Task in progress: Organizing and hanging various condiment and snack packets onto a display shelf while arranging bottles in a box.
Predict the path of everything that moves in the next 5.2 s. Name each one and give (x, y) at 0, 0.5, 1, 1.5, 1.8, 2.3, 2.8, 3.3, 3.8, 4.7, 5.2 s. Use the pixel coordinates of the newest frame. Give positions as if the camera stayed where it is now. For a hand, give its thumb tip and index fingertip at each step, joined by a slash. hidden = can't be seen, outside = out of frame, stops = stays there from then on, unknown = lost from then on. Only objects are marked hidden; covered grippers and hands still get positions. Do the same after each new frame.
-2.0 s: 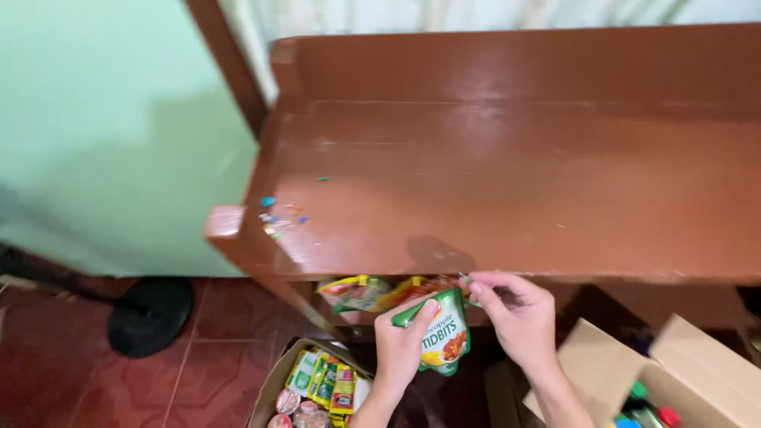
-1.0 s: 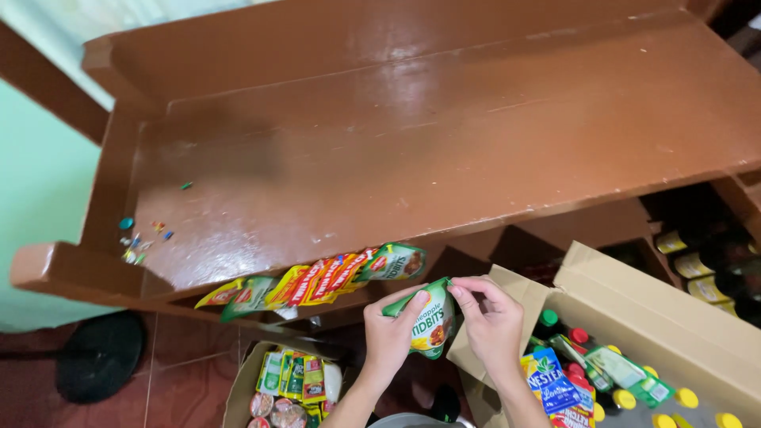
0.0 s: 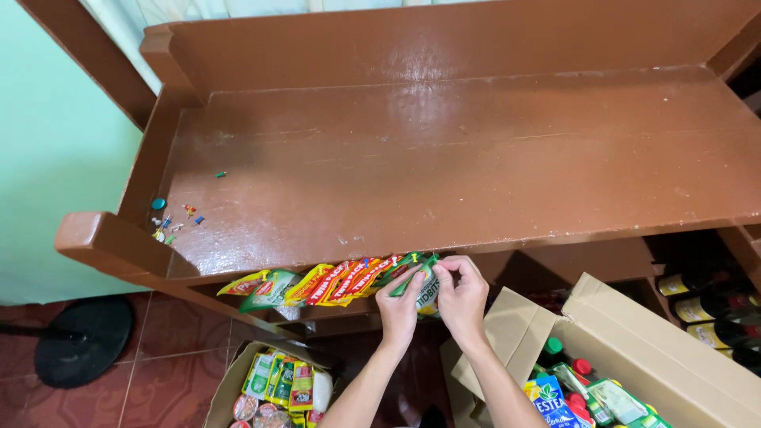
green pineapple tidbits pouch: (426, 289) (424, 289) (424, 288) (424, 284) (422, 280) (427, 271) stops
green Original tomato sauce pouch: (618, 402) (618, 402) (618, 402) (618, 402) (618, 402) (618, 402) (618, 402) (613, 396) (606, 378) (389, 339) (271, 344)
left hand: (421, 275)/(421, 265) (419, 275)/(419, 265) (418, 274)/(419, 267) (418, 274)/(419, 274) (412, 283)/(403, 279) (476, 365)/(470, 366) (567, 395)/(568, 392) (588, 384)/(581, 380) (567, 347)/(581, 357) (383, 323)/(380, 312) (271, 336)/(268, 328)
right hand: (438, 263)/(441, 264) (437, 263)/(439, 264) (436, 264)/(439, 265) (437, 262)/(434, 269) (436, 261)/(436, 271) (502, 335)/(493, 349) (623, 410)/(637, 401) (610, 425)/(618, 418) (610, 388)/(618, 386) (403, 312)/(400, 310) (248, 211)/(246, 206)

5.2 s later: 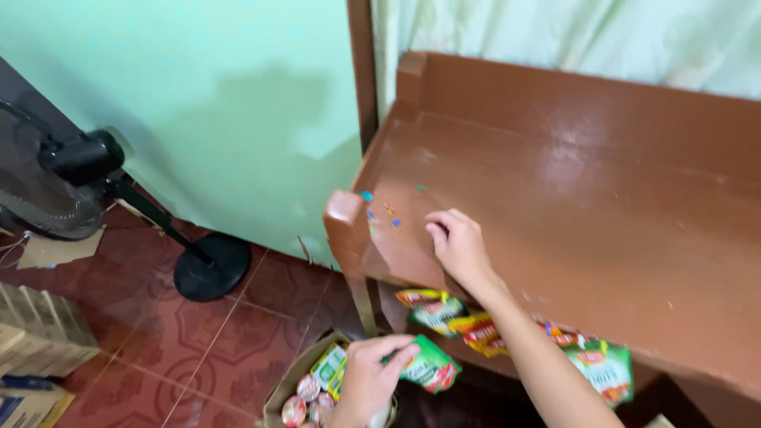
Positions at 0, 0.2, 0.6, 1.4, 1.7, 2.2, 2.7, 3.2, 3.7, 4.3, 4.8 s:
green Original tomato sauce pouch: (428, 365) (414, 364) (441, 353) outside outside outside (637, 423) (630, 400) (624, 395) (625, 392) (613, 388)
green push pin: (421, 188) (452, 216) (523, 280) outside outside outside (647, 400) (641, 365) (635, 358) (634, 357) (629, 361)
left hand: (414, 350)/(412, 341) (409, 348)/(407, 341) (443, 341)/(441, 333) outside outside outside (635, 406)/(629, 395) (623, 371)/(620, 361) (616, 368)/(615, 356) (618, 369)/(612, 359) (599, 372)/(581, 369)
right hand: (429, 226)/(428, 220) (421, 199)/(423, 177) (441, 206)/(441, 205) outside outside outside (643, 413)/(644, 404) (630, 374)/(637, 370) (626, 369)/(632, 363) (625, 366)/(632, 364) (623, 372)/(628, 368)

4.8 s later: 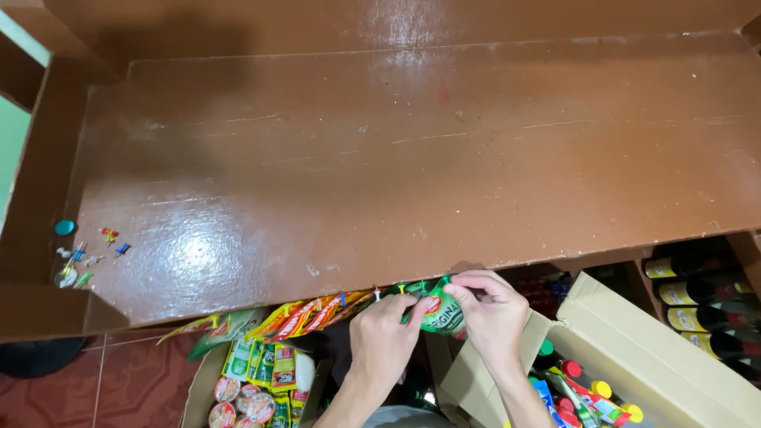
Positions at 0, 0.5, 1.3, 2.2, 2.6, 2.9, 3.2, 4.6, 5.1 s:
green pineapple tidbits pouch: hidden hidden hidden (578, 380) (519, 397) (400, 375) (253, 393) (281, 373) (442, 388)
blue push pin: (122, 248) (122, 248) (122, 248) (122, 248) (122, 248) (122, 248) (122, 248) (319, 326) (476, 359)
left hand: (427, 302)/(413, 305) (428, 298)/(417, 299) (538, 378)/(546, 372) (569, 364)/(561, 365) (516, 372)/(519, 367) (409, 376)/(403, 355) (243, 380)/(243, 373) (289, 363)/(283, 347) (461, 401)/(459, 391)
right hand: (451, 286)/(454, 280) (453, 281)/(458, 277) (540, 367)/(542, 365) (552, 413)/(572, 401) (550, 366)/(548, 362) (425, 348)/(429, 348) (239, 346)/(244, 344) (329, 332)/(329, 324) (481, 368)/(483, 357)

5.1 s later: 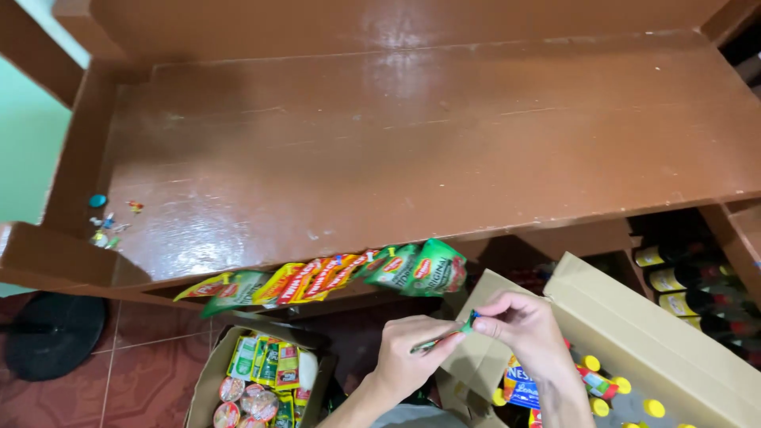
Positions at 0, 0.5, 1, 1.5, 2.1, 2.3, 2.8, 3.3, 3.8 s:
green pineapple tidbits pouch: (444, 336) (453, 303) (456, 284) (455, 282) (456, 281) (457, 281) (455, 280) (446, 270) (453, 271)
blue push pin: (473, 314) (469, 275) (460, 252) (459, 249) (460, 249) (461, 251) (460, 251) hidden hidden
left hand: (460, 338)/(458, 329) (455, 294)/(450, 286) (454, 278)/(451, 262) (455, 277)/(450, 259) (451, 273)/(447, 260) (449, 271)/(447, 262) (447, 272)/(443, 266) (448, 269)/(444, 262) (453, 270)/(449, 264)
right hand: (479, 323)/(480, 313) (464, 289)/(473, 288) (458, 262)/(465, 256) (459, 257)/(465, 251) (459, 257)/(468, 252) (459, 260)/(468, 257) (459, 264)/(467, 260) (464, 249)/(469, 258) (473, 251)/(469, 255)

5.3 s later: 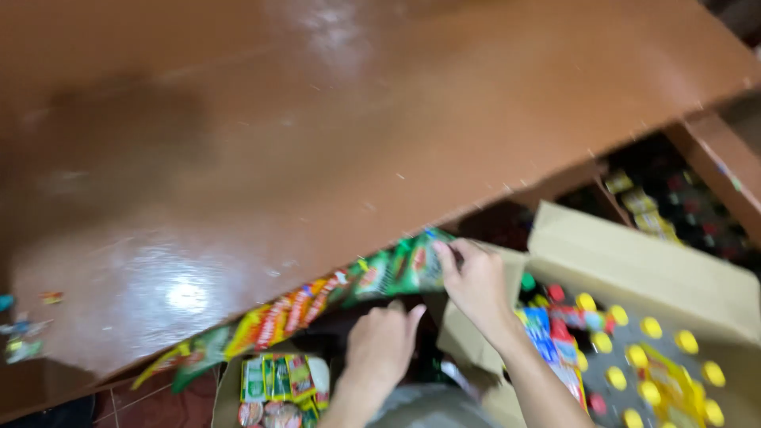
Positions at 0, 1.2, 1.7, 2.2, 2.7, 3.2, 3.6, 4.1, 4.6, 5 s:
red and yellow banana ketchup pouch: (583, 319) (560, 314) (539, 314) (360, 397) outside outside (240, 399) (265, 382) (378, 347) (443, 327)
yellow push pin: hidden hidden hidden hidden hidden hidden hidden (209, 254) (356, 276) (454, 291)
left hand: (420, 310)/(398, 321) (555, 321)/(534, 315) (520, 312)/(530, 320) (355, 383)/(362, 350) (168, 416)/(187, 392) (169, 401)/(189, 376) (226, 371)/(243, 347) (250, 353)/(246, 324) (370, 320)/(371, 298) (439, 310)/(441, 293)
right hand: (439, 245)/(447, 250) (575, 328)/(572, 322) (524, 363)/(538, 345) (367, 356)/(372, 353) (112, 318)/(111, 309) (106, 279)/(96, 274) (132, 258)/(130, 256) (230, 243)/(233, 250) (402, 294)/(402, 291) (459, 299)/(462, 293)

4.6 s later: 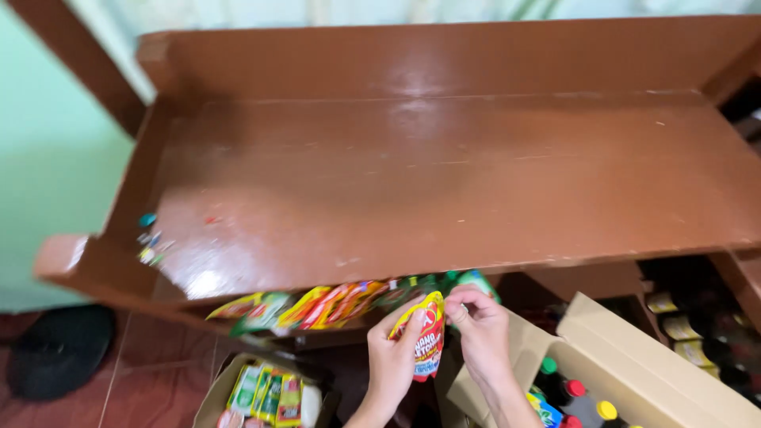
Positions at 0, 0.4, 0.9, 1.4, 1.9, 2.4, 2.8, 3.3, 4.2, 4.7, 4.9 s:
red and yellow banana ketchup pouch: (424, 335) (477, 342) (499, 316) (501, 318) (497, 314) (496, 310) (495, 310) (490, 311) stops
yellow push pin: (421, 272) (494, 314) (500, 293) (497, 287) (494, 284) (493, 280) (492, 280) (484, 283) (482, 281) stops
left hand: (420, 314)/(423, 300) (477, 329)/(480, 317) (493, 308)/(493, 295) (489, 299)/(485, 292) (487, 295)/(484, 290) (487, 292)/(482, 287) (486, 292)/(482, 287) (477, 297)/(474, 290) (476, 294)/(470, 289) (475, 290)/(468, 294) (475, 288)/(466, 301)
right hand: (448, 305)/(449, 303) (496, 325)/(500, 321) (505, 303)/(507, 299) (503, 297)/(504, 294) (499, 292)/(501, 286) (497, 287)/(500, 283) (496, 288)/(499, 282) (490, 290)/(493, 286) (487, 286)/(488, 282) (486, 283)/(491, 276) (487, 281)/(491, 275)

